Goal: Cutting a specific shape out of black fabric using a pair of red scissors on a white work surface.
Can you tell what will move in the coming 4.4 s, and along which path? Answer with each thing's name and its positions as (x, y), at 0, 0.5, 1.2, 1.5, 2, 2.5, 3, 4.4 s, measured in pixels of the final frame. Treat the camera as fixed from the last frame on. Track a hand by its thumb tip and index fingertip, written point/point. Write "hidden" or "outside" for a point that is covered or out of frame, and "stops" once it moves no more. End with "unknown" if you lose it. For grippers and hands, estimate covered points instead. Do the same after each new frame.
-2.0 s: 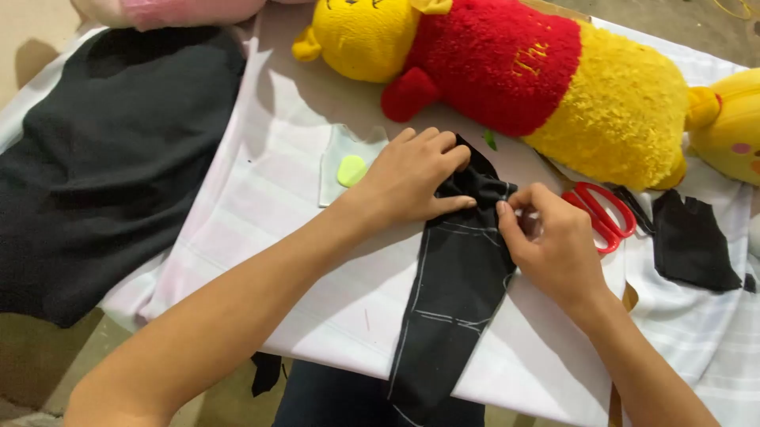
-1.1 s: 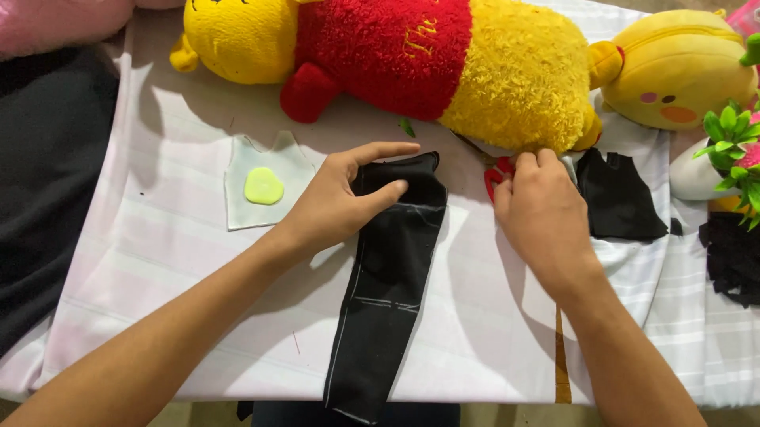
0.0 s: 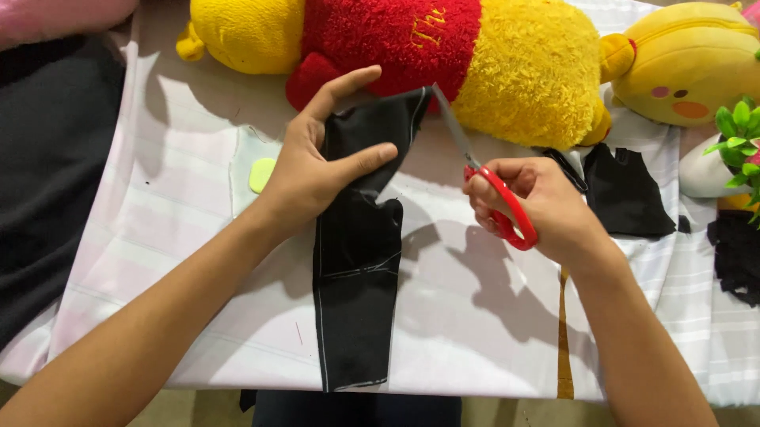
black fabric piece with chalk lines: (360, 237) (370, 248) (371, 255) (371, 254) (368, 260) (366, 254) (363, 250) (360, 259)
red-handled scissors: (480, 176) (488, 159) (480, 161) (482, 159) (476, 164) (465, 177) (479, 201) (474, 215)
left hand: (397, 151)/(381, 71) (414, 170)/(428, 133) (420, 177)/(408, 172) (409, 172)/(427, 155) (429, 190)/(433, 160) (406, 153)/(405, 136) (401, 156)/(398, 133) (410, 196)/(426, 159)
right hand: (468, 183)/(471, 200) (448, 174)/(457, 195) (445, 181)/(448, 183) (447, 177)/(448, 180) (442, 180)/(444, 184) (443, 193)/(446, 213) (469, 220)/(501, 242) (461, 232)/(506, 256)

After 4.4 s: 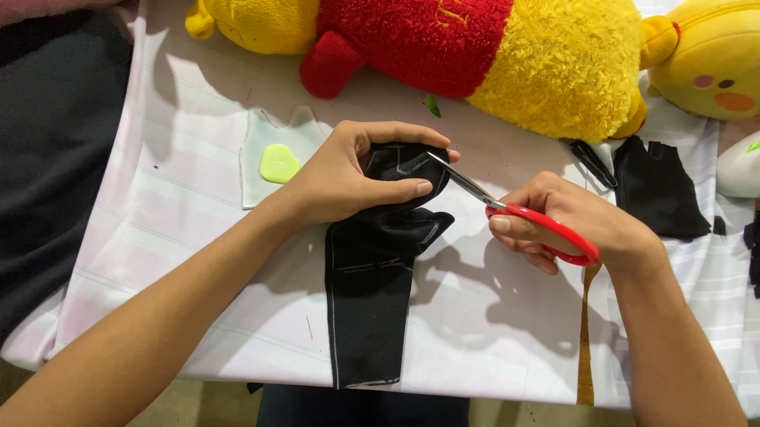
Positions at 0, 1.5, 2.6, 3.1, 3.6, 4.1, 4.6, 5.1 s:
red-handled scissors: (499, 210) (508, 162) (462, 171) (462, 171) (491, 165) (499, 154) (514, 147) (511, 184)
left hand: (432, 188)/(450, 149) (397, 115)/(405, 82) (415, 154)/(428, 138) (422, 155)/(426, 140) (414, 137)/(412, 99) (449, 182)/(437, 126) (452, 198)/(450, 175) (426, 155)/(429, 124)
right hand: (483, 227)/(530, 254) (507, 192)/(525, 205) unknown

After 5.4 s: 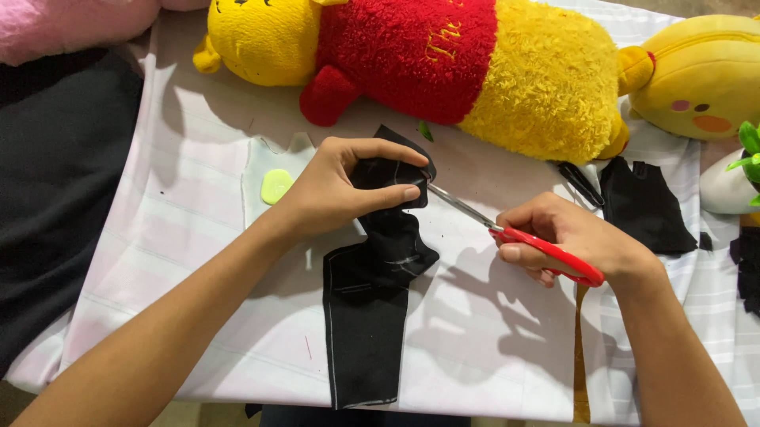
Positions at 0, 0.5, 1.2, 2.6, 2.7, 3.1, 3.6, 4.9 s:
black fabric piece with chalk lines: (376, 267) (373, 283) (371, 291) (369, 280) (370, 279) (370, 276) (371, 275) (375, 270)
red-handled scissors: (501, 232) (498, 258) (489, 271) (486, 249) (486, 245) (484, 241) (483, 237) (487, 230)
left hand: (418, 195)/(426, 169) (413, 243)/(434, 216) (407, 267)/(440, 240) (425, 231)/(447, 187) (427, 223)/(445, 177) (430, 217)/(444, 167) (429, 209)/(441, 155) (429, 195)/(439, 141)
right hand: (493, 256)/(527, 264) (491, 287)/(529, 287) (487, 299)/(530, 299) (479, 272)/(522, 284) (478, 266)/(515, 281) (474, 261)/(519, 277) (472, 255)/(519, 277) (475, 247)/(512, 269)

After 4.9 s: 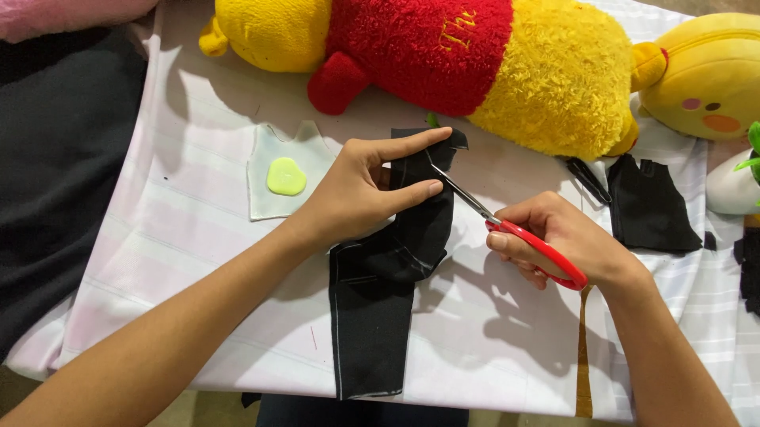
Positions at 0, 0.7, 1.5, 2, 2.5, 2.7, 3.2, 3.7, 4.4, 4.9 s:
red-handled scissors: (496, 223) (493, 221) (486, 215) (485, 217) (484, 215) (483, 215) (483, 213) (484, 212) (491, 206) (496, 204)
left hand: (439, 187)/(450, 132) (437, 179)/(444, 121) (439, 175)/(442, 112) (442, 178)/(444, 114) (447, 184)/(449, 117) (448, 183)/(448, 116) (450, 189)/(450, 117) (444, 178)/(441, 102) (422, 151)/(427, 90) (421, 151)/(440, 93)
right hand: (482, 240)/(519, 263) (479, 237)/(513, 261) (474, 227)/(501, 261) (471, 226)/(501, 261) (471, 226)/(497, 260) (470, 224)/(495, 259) (470, 225)/(492, 258) (467, 219)/(494, 257) (474, 212)/(497, 251) (481, 210)/(503, 251)

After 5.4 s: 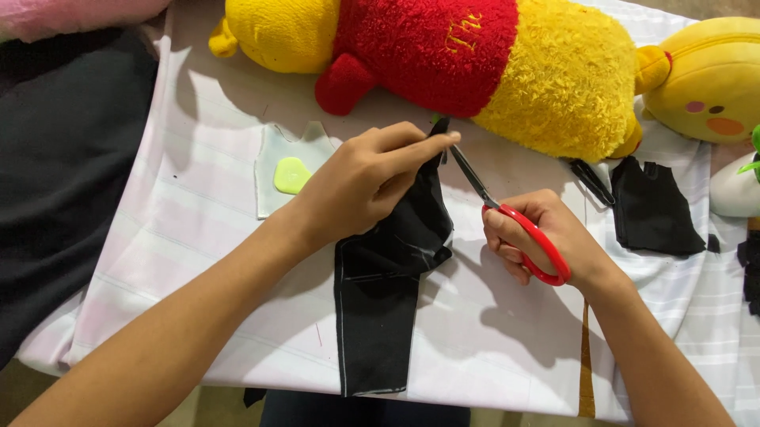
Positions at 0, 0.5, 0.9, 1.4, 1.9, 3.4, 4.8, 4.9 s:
red-handled scissors: (494, 208) (494, 212) (501, 217) (508, 234) (508, 226) (505, 233) (506, 221) (503, 221)
left hand: (415, 164)/(454, 143) (423, 152)/(434, 119) (427, 160)/(433, 125) (429, 179)/(441, 147) (434, 193)/(449, 160) (440, 215)/(461, 187) stops
right hand: (480, 213)/(504, 253) (483, 222)/(496, 259) (492, 230)/(515, 265) (501, 252)/(535, 271) (496, 242)/(534, 267) (496, 250)/(527, 274) (498, 230)/(531, 267) (495, 230)/(527, 268)

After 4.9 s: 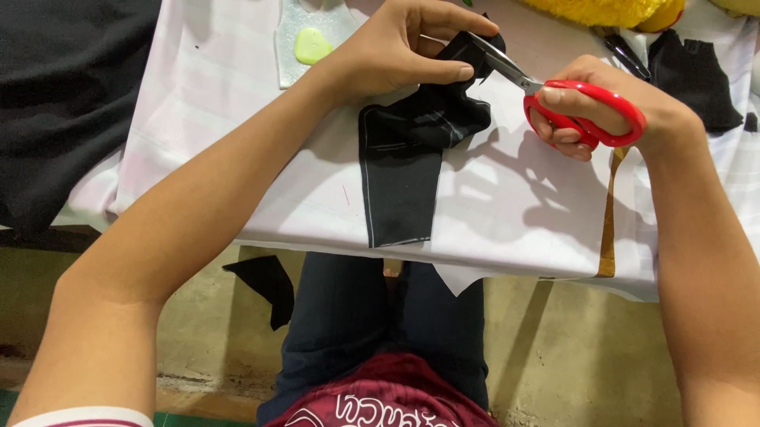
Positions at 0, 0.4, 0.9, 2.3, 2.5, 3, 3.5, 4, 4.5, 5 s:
red-handled scissors: (536, 88) (536, 89) (535, 92) (530, 90) (529, 91) (531, 88) (553, 41) (537, 31) (536, 37) (590, 8)
left hand: (472, 74)/(495, 35) (473, 74)/(497, 33) (474, 75)/(500, 33) (474, 80)/(503, 29) (473, 78)/(503, 25) (474, 78)/(504, 21) (473, 64)/outside (451, 71)/outside (458, 59)/outside (485, 77)/(489, 0)
right hand: (526, 97)/(557, 139) (527, 97)/(556, 140) (521, 101)/(557, 140) (518, 106)/(550, 141) (518, 105)/(550, 140) (515, 101)/(556, 140) (539, 42)/(532, 96) (489, 71)/(517, 77) (482, 86)/(510, 84) (523, 44)/(542, 49)

